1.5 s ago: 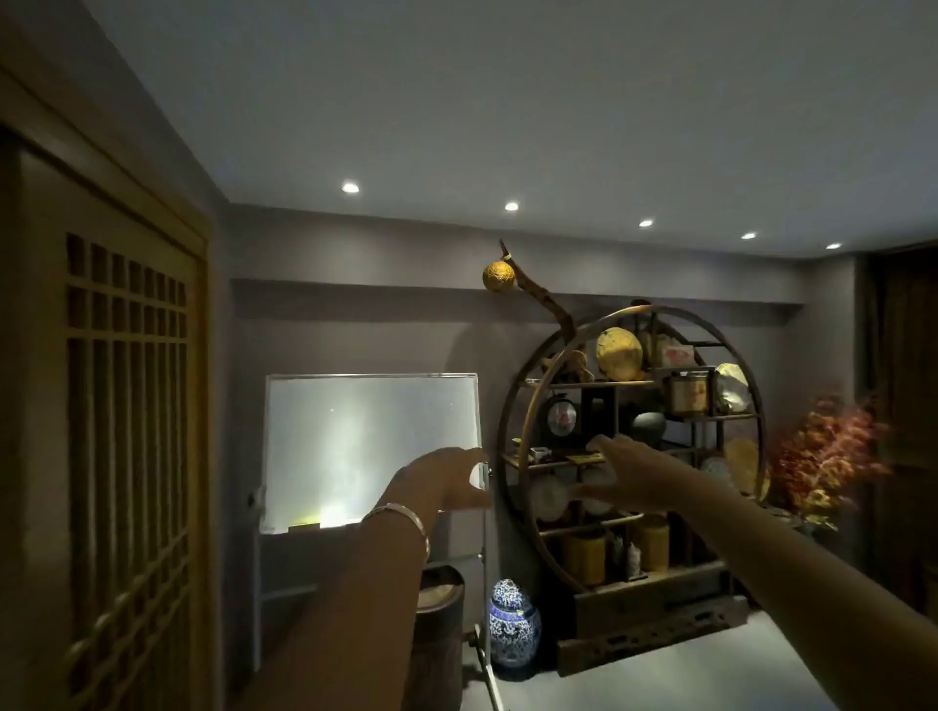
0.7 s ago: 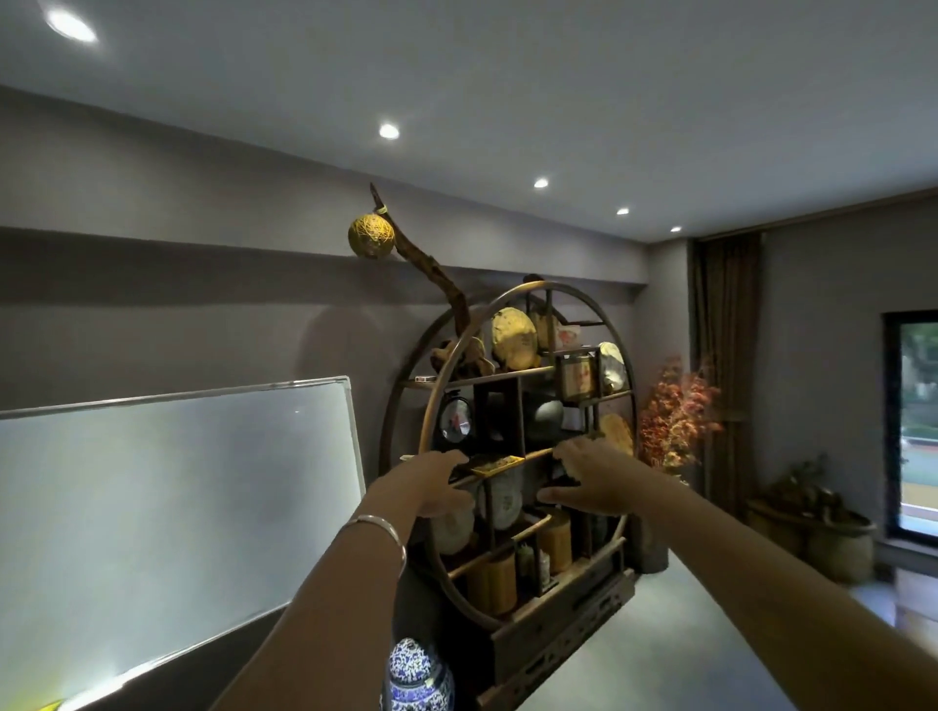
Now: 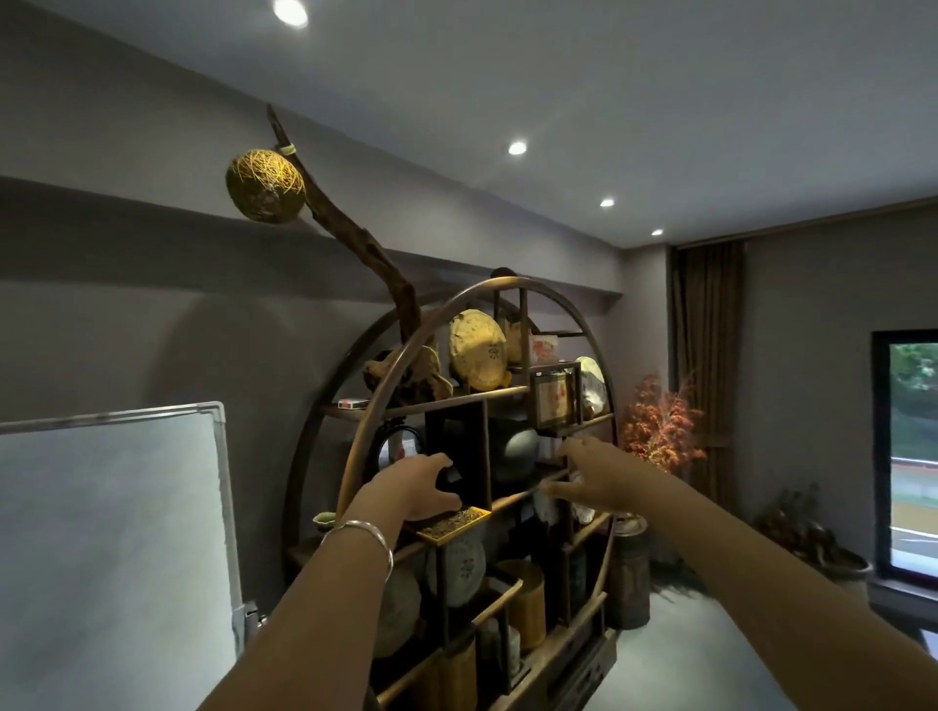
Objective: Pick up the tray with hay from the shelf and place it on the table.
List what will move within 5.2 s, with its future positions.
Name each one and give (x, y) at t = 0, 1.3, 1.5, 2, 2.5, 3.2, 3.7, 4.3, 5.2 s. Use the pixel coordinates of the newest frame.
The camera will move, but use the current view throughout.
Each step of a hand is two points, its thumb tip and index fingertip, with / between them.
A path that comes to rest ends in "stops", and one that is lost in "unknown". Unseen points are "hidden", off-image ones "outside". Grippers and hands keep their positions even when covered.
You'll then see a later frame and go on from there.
shallow square bamboo tray: (453, 525) (453, 525) (453, 525) (442, 520) (442, 518) (474, 515) (585, 527) (810, 626) outside
pile of hay-like dried tea leaves: (453, 522) (453, 522) (453, 522) (443, 518) (443, 515) (473, 512) (584, 524) (806, 621) outside
left hand: (458, 503)/(450, 459) (422, 526)/(416, 533) (421, 533)/(419, 537) (426, 531)/(429, 532) (423, 534)/(425, 531) (434, 524)/(439, 523) (537, 528)/(541, 525) (727, 594)/(732, 599) outside
right hand: (542, 487)/(550, 449) (487, 488)/(485, 489) (485, 497)/(481, 498) (479, 515)/(473, 512) (480, 505)/(473, 505) (515, 512)/(506, 512) (631, 539)/(623, 537) (884, 686)/(875, 677) outside

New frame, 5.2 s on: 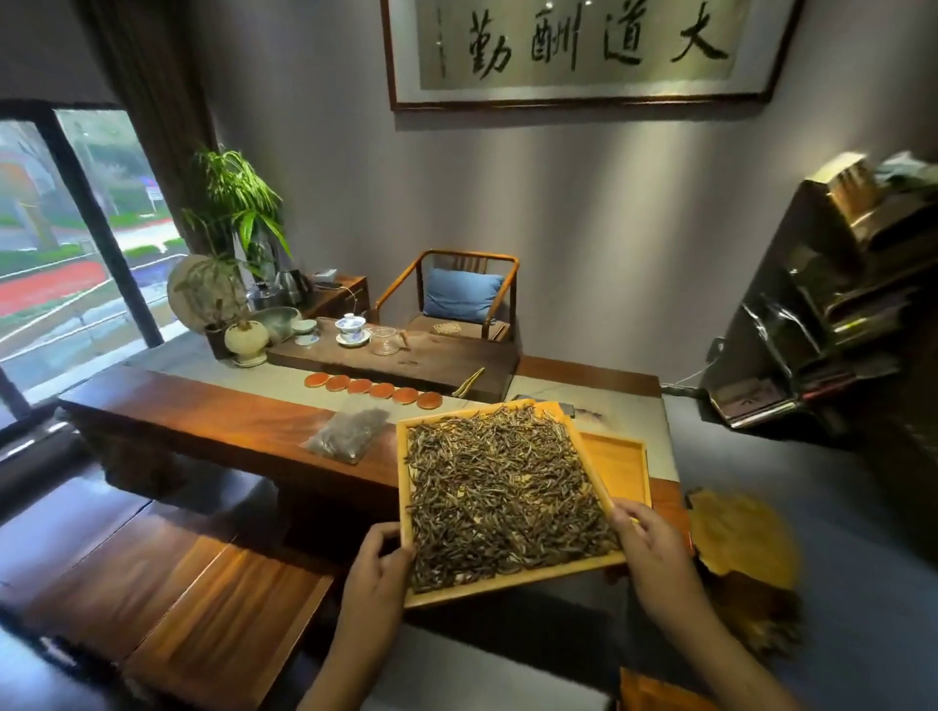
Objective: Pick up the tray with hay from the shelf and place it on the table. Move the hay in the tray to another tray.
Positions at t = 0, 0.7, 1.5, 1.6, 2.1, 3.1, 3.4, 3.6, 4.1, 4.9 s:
shallow square bamboo tray: (501, 498) (547, 416) (552, 427) (554, 430) (554, 442) (548, 451) stops
pile of hay-like dried tea leaves: (501, 497) (543, 402) (552, 408) (553, 400) (555, 418) (556, 428) (565, 428) (566, 433) (572, 445) (577, 421)
left hand: (406, 548)/(419, 538) (480, 430)/(489, 425) (495, 428)/(508, 424) (495, 430)/(508, 426) (495, 437)/(507, 436) (491, 441)/(502, 441) stops
right hand: (610, 511)/(596, 502) (616, 453)/(615, 451) (574, 424)/(584, 411) (553, 427)/(557, 408) (552, 444)/(547, 429) (587, 434)/(583, 433) (537, 430)/(537, 416) (547, 440)/(547, 428) (594, 462)/(585, 446) (576, 478)/(566, 458)

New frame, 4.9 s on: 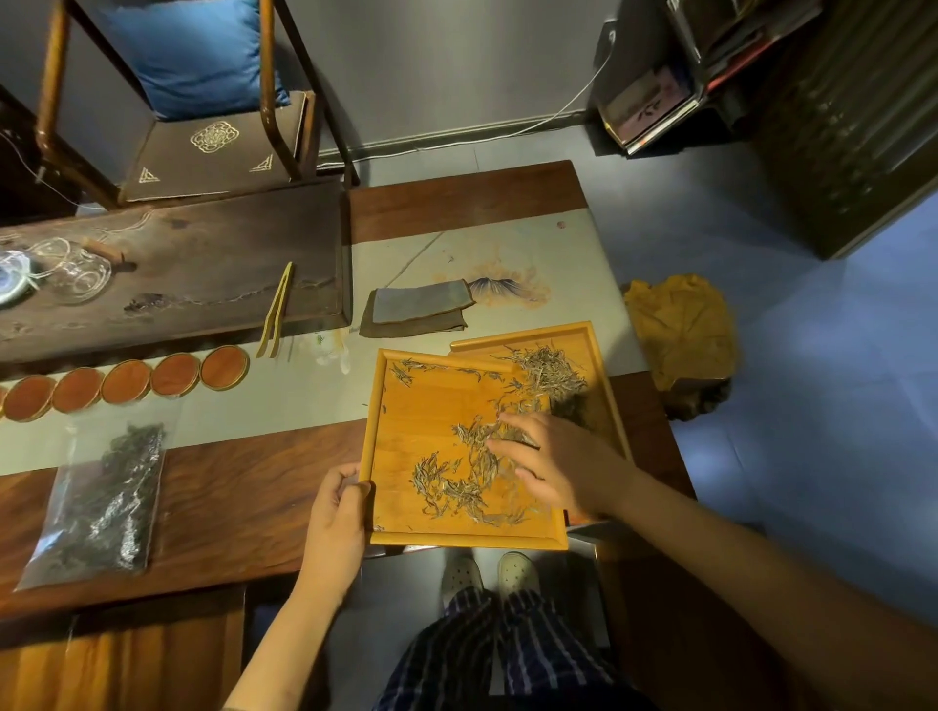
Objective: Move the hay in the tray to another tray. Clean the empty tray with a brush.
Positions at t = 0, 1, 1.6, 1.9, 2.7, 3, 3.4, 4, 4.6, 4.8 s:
shallow square bamboo tray: (465, 449) (457, 447) (452, 463) (447, 460) (451, 457) (445, 456) (439, 452) (436, 444) (446, 433) (456, 432)
pile of hay-like dried tea leaves: (506, 427) (528, 406) (546, 391) (549, 402) (569, 396) stops
folded gray cloth: (418, 308) (418, 308) (418, 308) (418, 308) (418, 308) (418, 308) (418, 308) (405, 309) (433, 280) (446, 347)
left hand: (356, 478)/(379, 473) (348, 477)/(372, 471) (345, 485)/(368, 483) (338, 488)/(361, 484) (343, 485)/(366, 481) (335, 488)/(360, 484) (328, 488)/(355, 479) (327, 480)/(352, 470) (341, 473)/(364, 462) (348, 470)/(372, 461)
right hand: (519, 473)/(494, 438) (509, 480)/(496, 428) (534, 403)/(515, 387) (555, 382)/(541, 380) (533, 394)/(518, 391) (549, 368)/(536, 369) (513, 362)/(501, 361) (413, 328)/(403, 296) (437, 275)/(436, 267) (464, 365)/(460, 359)

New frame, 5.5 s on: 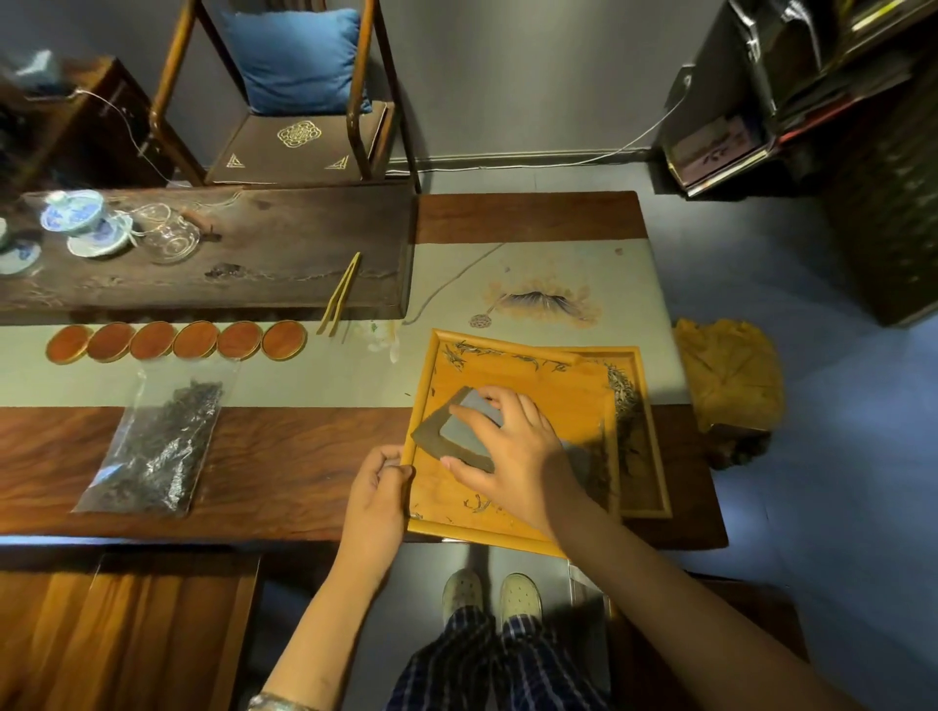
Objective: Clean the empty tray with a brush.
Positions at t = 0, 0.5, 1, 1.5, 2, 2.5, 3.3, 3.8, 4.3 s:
shallow square bamboo tray: (510, 443) (508, 437) (521, 445) (514, 450) (504, 452) (514, 443) (519, 437) (528, 436) (518, 431)
folded gray cloth: (476, 435) (489, 438) (500, 419) (475, 419) (493, 417) (507, 413) (571, 402) (494, 433) (574, 409)
left hand: (398, 465)/(423, 460) (399, 459)/(422, 453) (417, 470)/(436, 465) (413, 476)/(432, 469) (406, 482)/(426, 476) (416, 469)/(435, 462) (419, 462)/(439, 455) (431, 457)/(448, 451) (419, 453)/(437, 448)
right hand: (449, 456)/(459, 410) (458, 408)/(451, 380) (481, 389)/(487, 378) (455, 374)/(462, 356) (480, 379)/(484, 362) (484, 373)/(491, 357) (546, 369)/(552, 353) (463, 380)/(467, 366) (548, 376)/(553, 364)

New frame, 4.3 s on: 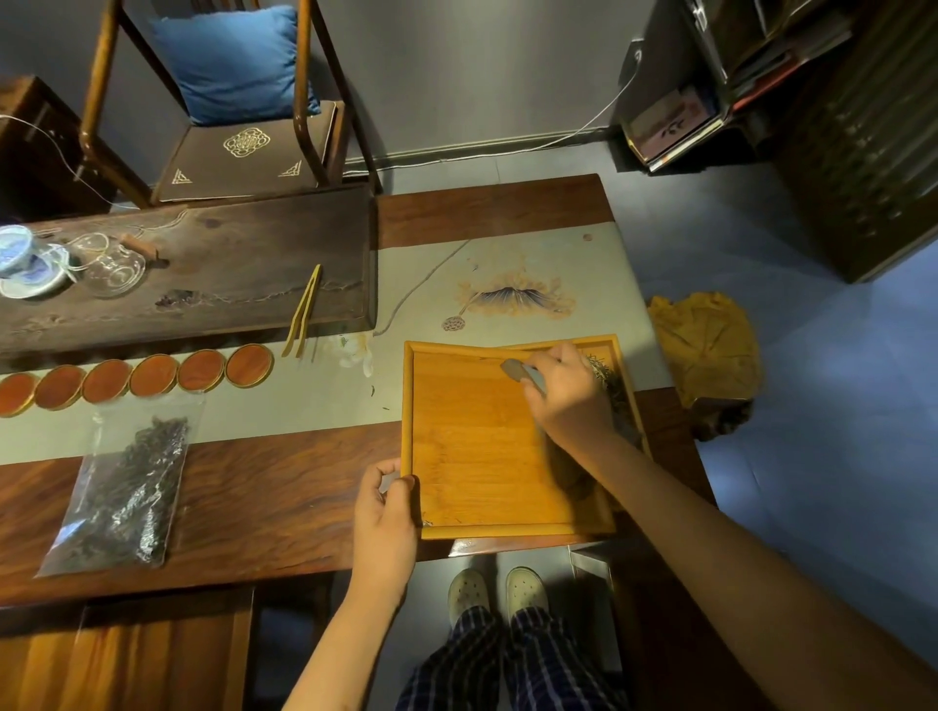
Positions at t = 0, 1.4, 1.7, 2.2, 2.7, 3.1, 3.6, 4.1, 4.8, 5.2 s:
shallow square bamboo tray: (501, 440) (492, 426) (494, 425) (483, 421) (483, 434) (495, 448) (472, 436) (488, 446) (509, 446) (497, 444)
folded gray cloth: (557, 409) (527, 479) (503, 511) (582, 444) (613, 485) (601, 428) (623, 499) (618, 442) (552, 428) (586, 423)
left hand: (401, 475)/(419, 468) (393, 461)/(416, 453) (394, 457)/(417, 448) (379, 454)/(402, 449) (375, 454)/(397, 451) (379, 463)/(404, 462) (362, 454)/(382, 449) (373, 457)/(397, 455) (391, 459)/(415, 454) (381, 462)/(402, 457)
right hand: (527, 378)/(531, 364) (492, 461)/(474, 444) (454, 486)/(434, 470) (545, 421)/(539, 394) (568, 469)/(560, 460) (568, 408)/(563, 395) (579, 491)/(565, 483) (577, 428)/(568, 421) (510, 372)/(518, 360) (550, 369)/(557, 355)

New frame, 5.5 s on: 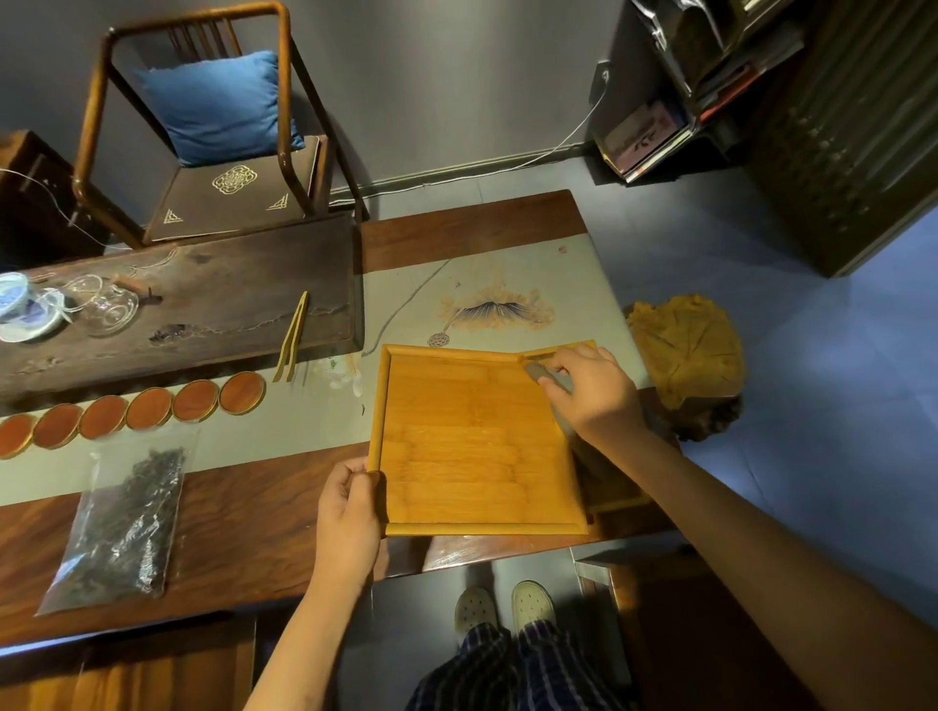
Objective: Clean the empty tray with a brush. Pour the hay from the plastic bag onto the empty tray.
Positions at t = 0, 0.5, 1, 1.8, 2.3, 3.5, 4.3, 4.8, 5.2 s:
shallow square bamboo tray: (475, 441) (476, 447) (465, 436) (460, 448) (319, 464) (252, 462) (285, 476) stops
folded gray cloth: (580, 406) (597, 422) (599, 379) (599, 386) (451, 343) (423, 340) stops
left hand: (360, 472)/(382, 469) (367, 472)/(388, 464) (355, 472)/(379, 463) (354, 482)/(375, 471) (210, 556)/(236, 529) (163, 541)/(175, 527) (207, 530)/(217, 530) (215, 531)/(215, 514) (141, 517)/(143, 494)
right hand: (545, 373)/(552, 365) (546, 401)/(563, 410) (558, 356)/(567, 355) (543, 366)/(551, 366) (411, 327)/(415, 319) (318, 404)/(314, 409) (358, 446)/(359, 447) (364, 446)/(363, 451) (318, 434)/(335, 424)

